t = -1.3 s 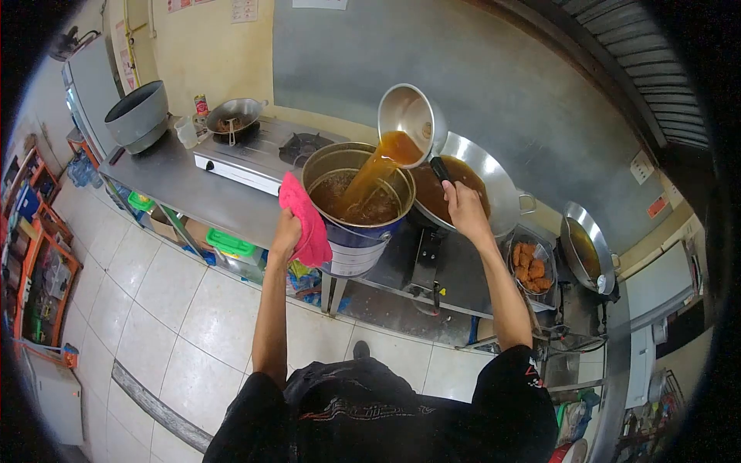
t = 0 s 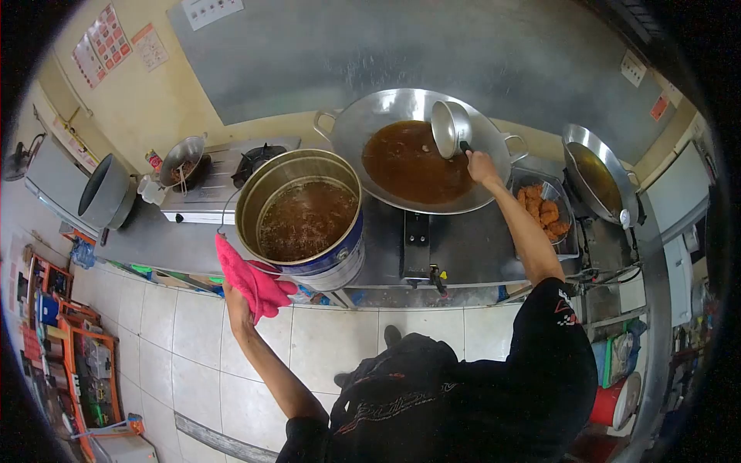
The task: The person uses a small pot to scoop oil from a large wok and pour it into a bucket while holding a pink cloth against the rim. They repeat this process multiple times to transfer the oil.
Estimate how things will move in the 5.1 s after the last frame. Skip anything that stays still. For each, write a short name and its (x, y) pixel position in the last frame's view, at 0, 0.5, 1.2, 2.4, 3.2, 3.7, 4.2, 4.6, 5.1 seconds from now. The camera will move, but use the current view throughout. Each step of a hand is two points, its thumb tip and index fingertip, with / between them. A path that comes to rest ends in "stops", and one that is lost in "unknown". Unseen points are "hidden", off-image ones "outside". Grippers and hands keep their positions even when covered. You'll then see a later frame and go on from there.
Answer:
small metal pot with black handle: (450, 128) (416, 143) (387, 161) (315, 142) (286, 134) (253, 182) (351, 120) (438, 128) (424, 142)
right hand: (467, 150)/(473, 162) (445, 158)/(457, 174) (439, 167)/(443, 188) (385, 170)/(394, 195) (362, 186)/(381, 204) (355, 219)/(374, 214) (421, 152)/(418, 174) (460, 150)/(466, 164) (453, 160)/(461, 172)

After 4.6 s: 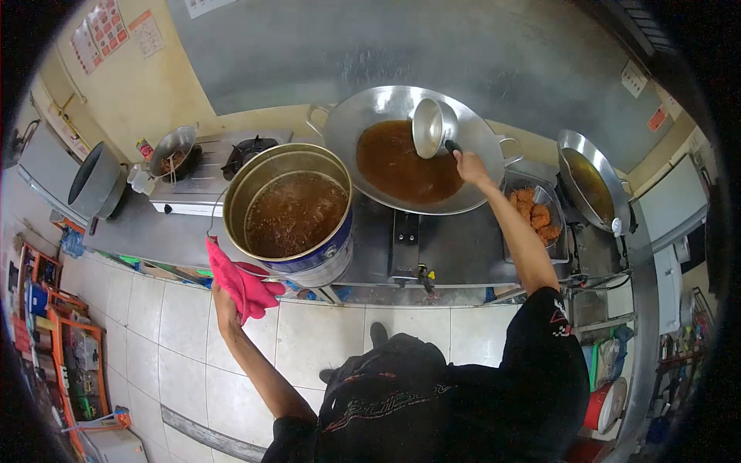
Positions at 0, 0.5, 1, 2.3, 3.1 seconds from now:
small metal pot with black handle: (433, 127) (418, 141) (397, 145) (285, 138) (221, 215)
pink cloth: (243, 285) (242, 281) (238, 286) (231, 287) (234, 297)
right hand: (454, 151)/(460, 165) (446, 161)/(454, 172) (447, 157)/(449, 175) (364, 190)/(380, 221) (299, 259)/(326, 259)

